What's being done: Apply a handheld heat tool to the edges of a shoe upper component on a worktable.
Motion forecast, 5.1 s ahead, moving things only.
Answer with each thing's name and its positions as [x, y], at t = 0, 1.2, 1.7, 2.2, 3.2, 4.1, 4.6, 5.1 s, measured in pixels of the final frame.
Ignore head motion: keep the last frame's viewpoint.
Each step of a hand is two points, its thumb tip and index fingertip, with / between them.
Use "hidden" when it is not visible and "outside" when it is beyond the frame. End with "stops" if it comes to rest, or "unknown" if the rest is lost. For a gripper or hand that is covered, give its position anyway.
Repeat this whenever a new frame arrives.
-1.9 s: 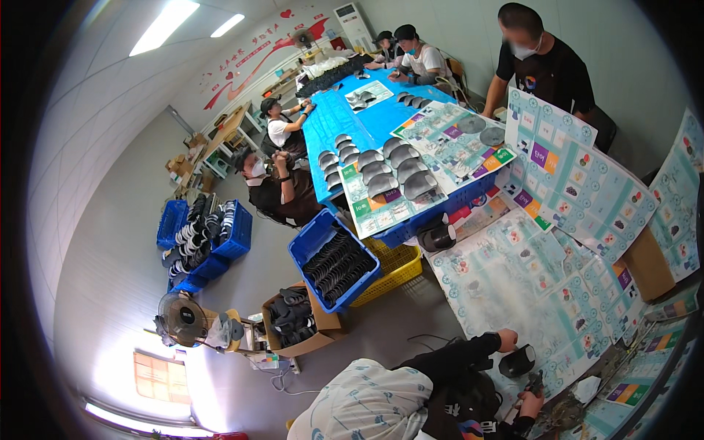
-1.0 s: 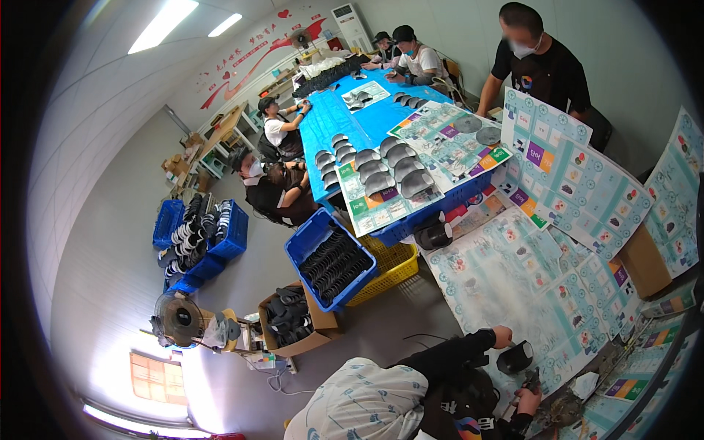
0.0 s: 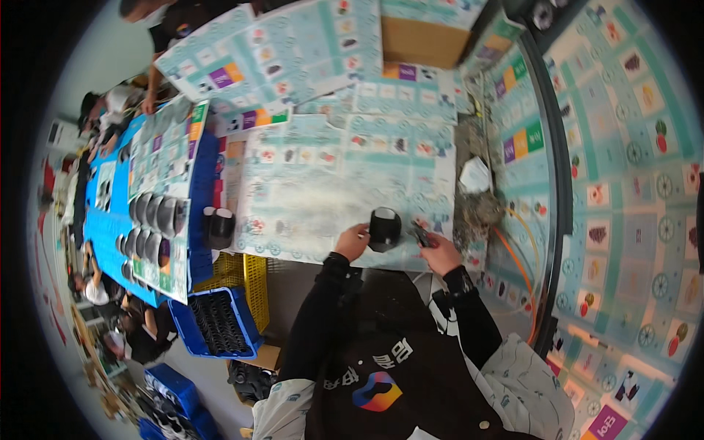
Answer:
handheld spray gun tool with hose: [421, 235] [413, 231] [421, 233] [406, 243] [424, 239] [394, 229] [395, 228] [440, 223]
left hand: [367, 232]/[367, 224] [376, 231]/[374, 224] [377, 233]/[375, 226] [374, 232]/[371, 224] [386, 232]/[379, 225] [324, 243]/[320, 239] [327, 242]/[326, 240] [370, 217]/[369, 219]
right hand: [422, 245]/[423, 238] [415, 235]/[415, 232] [423, 241]/[422, 235] [414, 247]/[413, 239] [425, 248]/[426, 239] [398, 236]/[395, 229] [397, 235]/[397, 229] [437, 232]/[441, 226]

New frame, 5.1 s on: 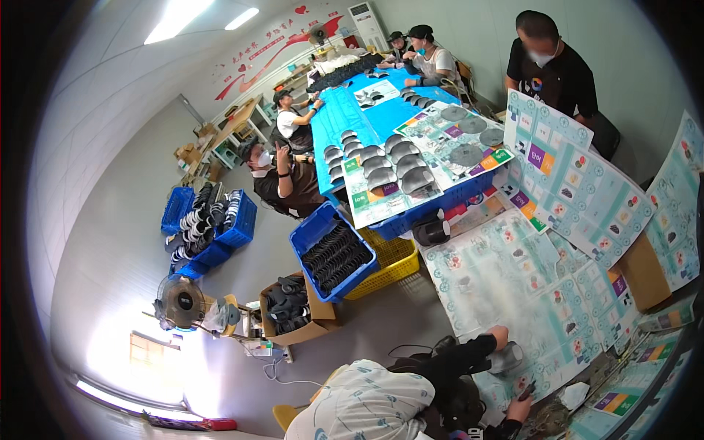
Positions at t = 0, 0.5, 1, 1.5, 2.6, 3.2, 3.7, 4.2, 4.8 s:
black curved shoe upper piece: [507, 359] [512, 362] [471, 305] [381, 205] [386, 196] stops
black curved shoe upper piece: [433, 232] [433, 232] [433, 232] [433, 232] [433, 232] [433, 232] [446, 227] [368, 239] [382, 281]
handheld spray gun tool with hose: [526, 392] [517, 404] hidden hidden hidden hidden hidden hidden [455, 389]
left hand: [505, 338]/[502, 338] [514, 349]/[510, 346] [471, 297]/[468, 289] [388, 198]/[386, 193] [382, 183]/[385, 176] [309, 190]/[305, 196] [344, 224]/[340, 225] [382, 250]/[381, 238] [391, 285]/[394, 279]
right hand: [518, 394]/[523, 394] [511, 409]/[523, 409] [516, 386]/[525, 386] [491, 355]/[502, 352] [454, 260]/[457, 258] [448, 247]/[445, 255] [460, 237]/[463, 242] [386, 254]/[397, 255] [400, 295]/[416, 295]

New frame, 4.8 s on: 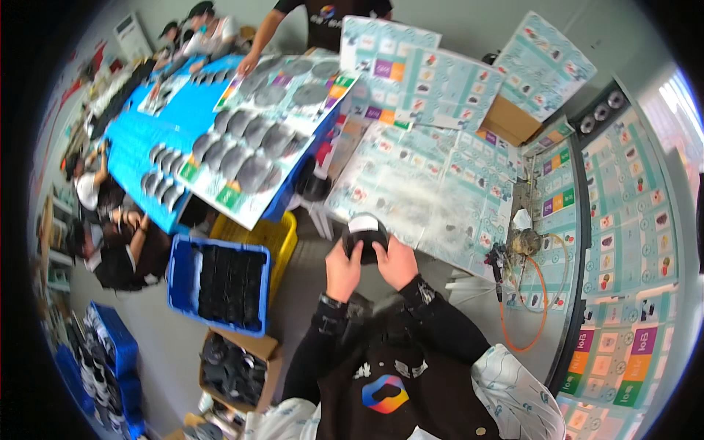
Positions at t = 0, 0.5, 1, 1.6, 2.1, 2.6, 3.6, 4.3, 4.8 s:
black curved shoe upper piece: [365, 238] [404, 255] [459, 236] [462, 233] [463, 234] [464, 235] [467, 234] [460, 233] [458, 232]
handheld spray gun tool with hose: [496, 257] [495, 247] [502, 245] [506, 219] [501, 221] [503, 225] [502, 232] [508, 219] [498, 216]
left hand: [359, 241]/[353, 235] [394, 252]/[384, 247] [446, 235]/[439, 231] [443, 232]/[439, 229] [445, 234]/[442, 231] [446, 234]/[443, 233] [449, 233]/[445, 231] [438, 228]/[433, 226] [415, 220]/[411, 219]
right hand: [373, 243]/[382, 233] [477, 269]/[488, 257] [486, 268]/[495, 253] [479, 243]/[475, 239] [482, 240]/[480, 237] [485, 248]/[483, 244] [482, 255]/[479, 251] [478, 242]/[473, 238] [470, 236]/[466, 230]

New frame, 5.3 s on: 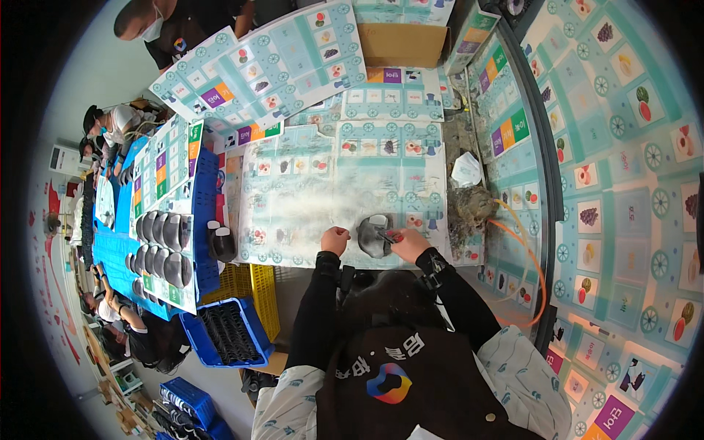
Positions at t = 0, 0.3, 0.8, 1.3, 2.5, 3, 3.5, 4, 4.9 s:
black curved shoe upper piece: [375, 235] [383, 232] [343, 244] [178, 315] [150, 295] [163, 282] [149, 287] stops
black curved shoe upper piece: [223, 245] [223, 245] [223, 245] [223, 245] [223, 245] [223, 245] [223, 245] [234, 239] [383, 237]
handheld spray gun tool with hose: [388, 236] [408, 235] [426, 220] [381, 223] [351, 240] [355, 247] [349, 250] [385, 267] [406, 249]
left hand: [346, 229]/[346, 231] [346, 226]/[343, 228] [335, 234]/[329, 232] [183, 311]/[181, 312] [146, 292]/[146, 294] [161, 292]/[162, 293] [184, 274]/[190, 272] [234, 244]/[231, 250] [376, 239]/[370, 227]
right hand: [394, 243]/[390, 233] [398, 245]/[394, 233] [424, 231]/[420, 222] [382, 235]/[380, 227] [351, 254]/[351, 243] [354, 260]/[358, 247] [351, 264]/[353, 255] [385, 281]/[384, 271] [413, 256]/[414, 252]

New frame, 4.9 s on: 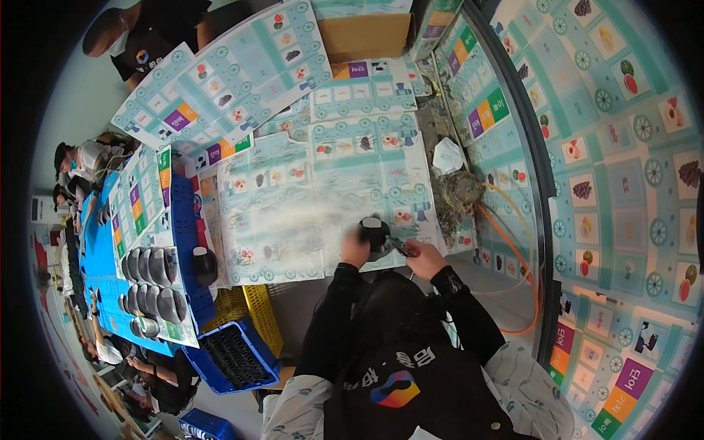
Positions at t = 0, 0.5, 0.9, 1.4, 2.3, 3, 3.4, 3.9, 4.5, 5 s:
handheld spray gun tool with hose: [399, 246] [394, 240] [398, 234] [404, 242] [396, 250] [396, 254] [397, 251] [395, 255] stops
right hand: [408, 252]/[408, 247] [399, 244]/[398, 240] [403, 242]/[403, 237] [409, 250]/[409, 242] [402, 261]/[399, 251] stops

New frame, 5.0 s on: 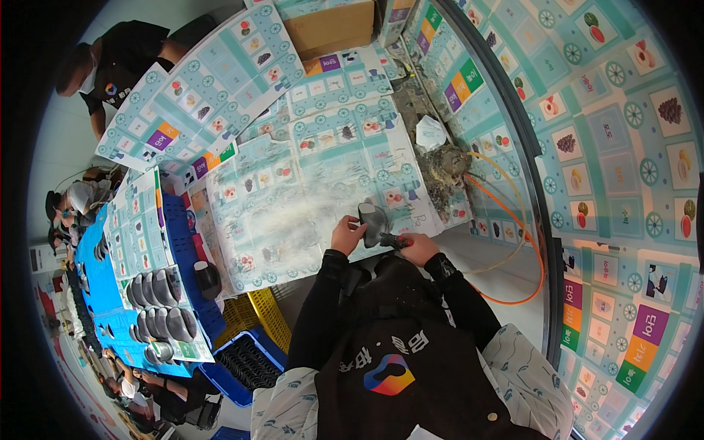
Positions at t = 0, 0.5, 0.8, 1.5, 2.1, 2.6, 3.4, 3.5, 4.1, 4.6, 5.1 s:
black curved shoe upper piece: [373, 223] [374, 224] [375, 224] [367, 224] [368, 222] [368, 222] [368, 222] [368, 222] [378, 223] [214, 327] [178, 354]
handheld spray gun tool with hose: [393, 241] [397, 235] [398, 234] [379, 229] [387, 209] [385, 217] [384, 236] [385, 235] [428, 206] [412, 209] [406, 223]
left hand: [366, 223]/[356, 220] [366, 223]/[357, 220] [369, 223]/[358, 219] [353, 223]/[346, 221] [306, 242]/[306, 241] [307, 248]/[308, 247] [331, 231]/[331, 233] [333, 230]/[333, 233] [365, 223]/[355, 224] [218, 332]/[220, 331] [184, 357]/[184, 355]
right hand: [402, 246]/[401, 237] [406, 242]/[403, 232] [405, 239]/[404, 234] [386, 238]/[384, 230] [386, 220]/[385, 218] [387, 225]/[384, 222] [397, 234]/[387, 231] [398, 233]/[388, 229] [430, 218]/[428, 202] [414, 212]/[412, 202] [362, 238]/[359, 229]

